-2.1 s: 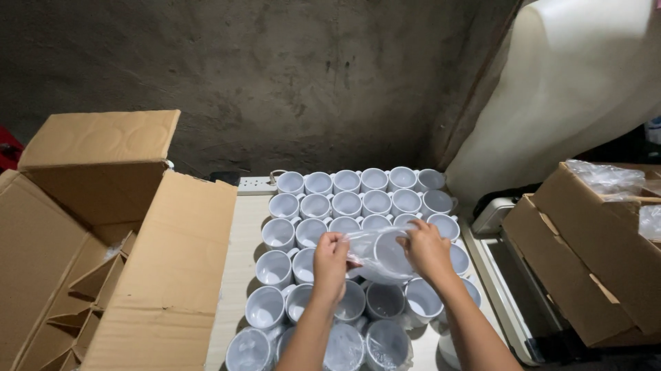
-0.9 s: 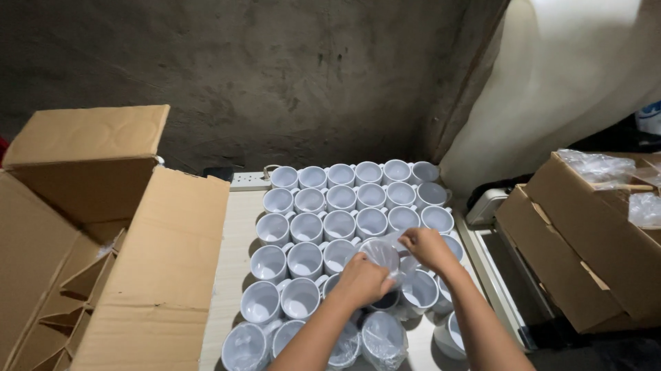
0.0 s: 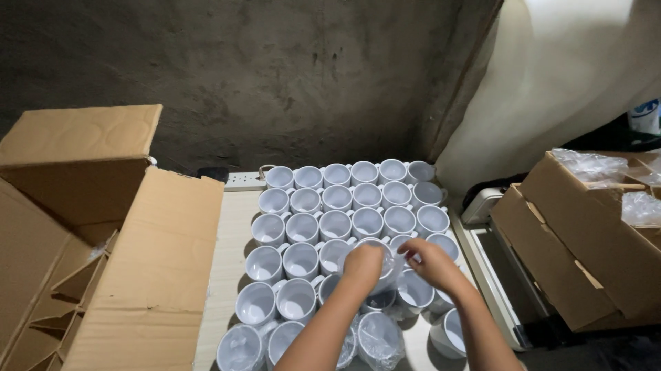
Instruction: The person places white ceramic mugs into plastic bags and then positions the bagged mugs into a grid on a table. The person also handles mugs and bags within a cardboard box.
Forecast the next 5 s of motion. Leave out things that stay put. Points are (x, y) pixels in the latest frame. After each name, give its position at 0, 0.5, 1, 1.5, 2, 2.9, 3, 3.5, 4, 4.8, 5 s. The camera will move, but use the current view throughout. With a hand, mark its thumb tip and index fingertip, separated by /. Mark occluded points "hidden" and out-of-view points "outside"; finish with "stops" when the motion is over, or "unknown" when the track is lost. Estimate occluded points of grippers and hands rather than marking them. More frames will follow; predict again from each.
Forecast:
white ceramic mug: (373, 265) (371, 269) (374, 260) (377, 255) (381, 255) (435, 335) (433, 334) (431, 339) (433, 345) stops
clear plastic bag: (380, 266) (373, 270) (374, 260) (378, 255) (382, 255) (436, 337) (434, 336) (432, 339) (434, 347) stops
white ceramic mug: (450, 334) (450, 334) (450, 334) (450, 334) (450, 334) (450, 334) (450, 334) (450, 334) (450, 334) (485, 334) (485, 335)
left hand: (374, 256)/(376, 255) (378, 254)/(378, 248) (353, 242)/(353, 239) (357, 238)/(356, 237) (359, 249)/(358, 238) (418, 310)/(418, 309) (420, 309)/(418, 309) (424, 313)/(421, 311) (426, 312)/(425, 307) (428, 336)/(422, 328) (437, 340)/(440, 327)
right hand: (408, 257)/(401, 251) (387, 282)/(386, 273) (368, 296)/(376, 284) (374, 278)/(372, 274) (380, 290)/(381, 280) (455, 367)/(456, 359) (452, 366)/(453, 359) (443, 354)/(446, 356) (445, 346)/(440, 328) (462, 337)/(451, 301) (458, 365)/(443, 302)

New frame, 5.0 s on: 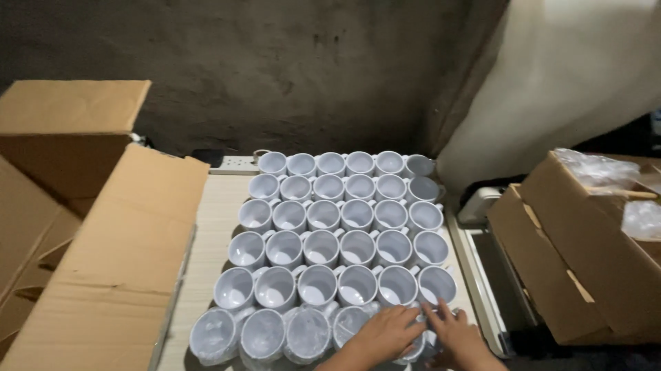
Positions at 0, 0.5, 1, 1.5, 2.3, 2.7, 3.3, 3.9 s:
white ceramic mug: (410, 344) (406, 348) (376, 337) stops
clear plastic bag: (410, 346) (406, 350) (375, 338) stops
white ceramic mug: (440, 339) (443, 323) (337, 267) (330, 264) hidden hidden hidden hidden
clear plastic bag: hidden hidden hidden hidden (59, 251) (61, 243) (96, 258) (176, 213)
left hand: (412, 342)/(416, 329) (416, 332)/(416, 315) (356, 286)/(325, 243) (341, 292)/(320, 246) (96, 258)/(99, 259) (124, 246)/(127, 229) (105, 238)/(109, 235) (134, 232)/(149, 218)
right hand: (434, 369)/(425, 305) (442, 348)/(435, 286) (332, 277)/(331, 238) (338, 280)/(329, 230) (68, 248)/(65, 232) (75, 255)/(84, 238) (74, 244)/(87, 229) (175, 188)/(177, 175)

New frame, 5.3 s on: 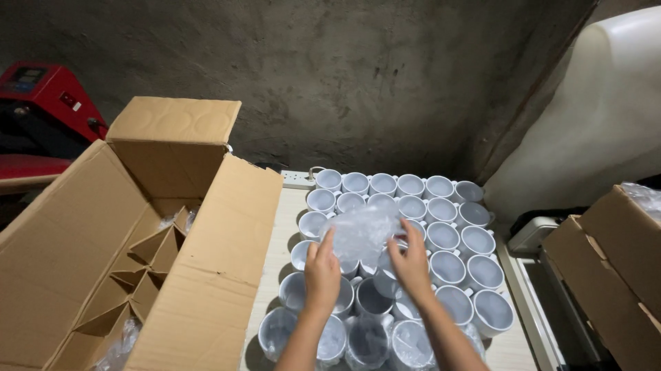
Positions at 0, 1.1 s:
clear plastic bag: (362, 233) (374, 252)
left hand: (331, 257)/(332, 226) (352, 274)/(365, 263)

